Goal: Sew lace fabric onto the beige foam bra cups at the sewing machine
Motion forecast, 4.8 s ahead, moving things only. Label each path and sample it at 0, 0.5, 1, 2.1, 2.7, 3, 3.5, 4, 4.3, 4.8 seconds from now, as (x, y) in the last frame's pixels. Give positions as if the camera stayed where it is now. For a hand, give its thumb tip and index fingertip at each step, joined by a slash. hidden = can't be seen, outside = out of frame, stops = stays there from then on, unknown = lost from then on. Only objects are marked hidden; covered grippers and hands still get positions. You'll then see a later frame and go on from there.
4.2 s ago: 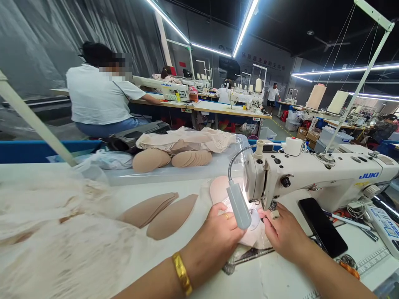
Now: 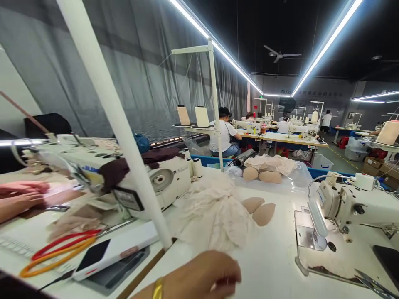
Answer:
cream lace fabric piece: (221, 212) (230, 212) (239, 175) (287, 245) (285, 278) (280, 272) (276, 260) (291, 275) (289, 284) (291, 277)
beige foam bra cup: (264, 214) (264, 214) (264, 214) (264, 214) (264, 214) (264, 214) (266, 210) (283, 256) (286, 268) (293, 265)

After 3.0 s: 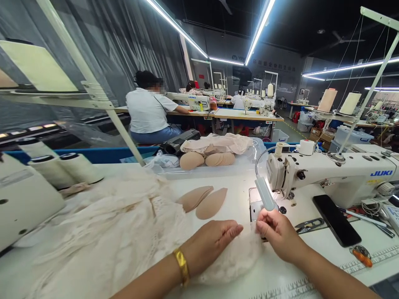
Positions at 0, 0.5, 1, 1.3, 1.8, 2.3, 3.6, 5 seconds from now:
cream lace fabric piece: (237, 256) (233, 246) (249, 253) (246, 263) (248, 257) (241, 230) (257, 231) (258, 221)
beige foam bra cup: (211, 204) (214, 202) (228, 254) (232, 265) (238, 260) (241, 234) (258, 225) (257, 214)
left hand: (242, 222)/(225, 243) (218, 203)/(217, 210) (238, 232)/(231, 239) (254, 244)/(256, 224) (242, 252)/(235, 250) (230, 254)/(228, 265) (259, 223)/(262, 227) (254, 204)/(258, 212)
right hand: (257, 224)/(259, 229) (257, 226)/(259, 228) (258, 217)/(253, 225) (252, 243)/(250, 236) (258, 238)/(251, 234) (259, 239)/(255, 251) (277, 224)/(269, 231) (279, 221)/(273, 226)

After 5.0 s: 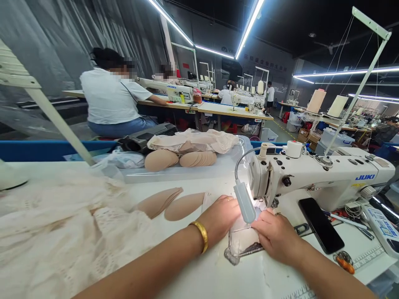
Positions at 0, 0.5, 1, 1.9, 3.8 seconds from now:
cream lace fabric piece: (240, 228) (216, 259) (224, 280) (227, 285) (257, 279)
beige foam bra cup: (238, 224) (225, 270) (222, 292) (231, 294) (252, 282)
right hand: (262, 231)/(256, 237) (234, 268)/(239, 243) (259, 249)/(243, 229) (249, 259)/(240, 236) (254, 256)/(248, 256)

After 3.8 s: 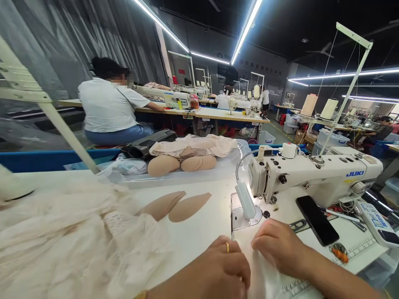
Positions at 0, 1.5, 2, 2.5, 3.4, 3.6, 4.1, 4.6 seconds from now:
cream lace fabric piece: (259, 270) (254, 252) (249, 241) (248, 231) (244, 224) (247, 225) stops
beige foam bra cup: (254, 272) (253, 240) (249, 232) (246, 225) (244, 231) (244, 231) (244, 238) (245, 230)
right hand: (255, 250)/(250, 250) (268, 223)/(258, 232) (269, 225)/(259, 235) (273, 217)/(265, 223) (254, 237)/(252, 237) (268, 224)/(258, 231) (261, 226)/(253, 232) (260, 223)/(255, 221)

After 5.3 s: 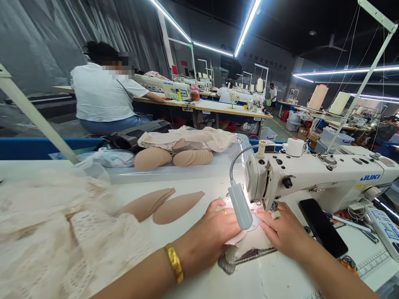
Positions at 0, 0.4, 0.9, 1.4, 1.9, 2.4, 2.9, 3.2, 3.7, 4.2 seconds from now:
cream lace fabric piece: (246, 228) (246, 225) (246, 226) (242, 227) (230, 220) (236, 220) (227, 220) (224, 211) stops
beige foam bra cup: (238, 230) (238, 227) (238, 227) (239, 226) (236, 220) (237, 209) (235, 207) (233, 203) stops
cream lace fabric piece: hidden hidden hidden (103, 243) (103, 243) (103, 243) (76, 290) (88, 280) outside outside
left hand: (225, 236)/(247, 234) (227, 235)/(249, 233) (227, 238)/(248, 233) (231, 236)/(240, 234) (240, 244)/(240, 253) (240, 233)/(241, 235) (118, 240)/(120, 236) (101, 240)/(90, 258) (197, 273)/(175, 280) unknown
right hand: (263, 222)/(259, 226) (268, 218)/(264, 224) (268, 218)/(270, 231) (267, 219)/(261, 222) (263, 237)/(254, 243) (263, 229)/(256, 233) (262, 238)/(251, 244) (251, 257)/(240, 265) (214, 263)/(214, 251) (227, 250)/(221, 252)

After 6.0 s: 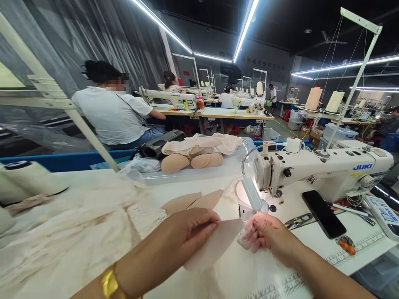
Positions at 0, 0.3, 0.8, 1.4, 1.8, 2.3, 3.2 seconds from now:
cream lace fabric piece: (234, 262) (235, 258) (239, 237) (250, 232) (251, 230) (253, 230) (250, 220)
beige foam bra cup: (212, 243) (223, 246) (233, 222) (247, 225) (250, 224) (251, 224) (249, 212)
left hand: (214, 222)/(215, 235) (232, 234)/(236, 231) (223, 221)/(213, 234) (240, 228)/(240, 240) (242, 229)/(252, 233) (247, 227)/(251, 234) (253, 213)/(260, 216)
right hand: (252, 217)/(247, 231) (239, 239)/(247, 239) (258, 226)/(247, 233) (264, 226)/(254, 233) (263, 232)/(256, 242) (265, 229)/(257, 234) (270, 220)/(263, 222)

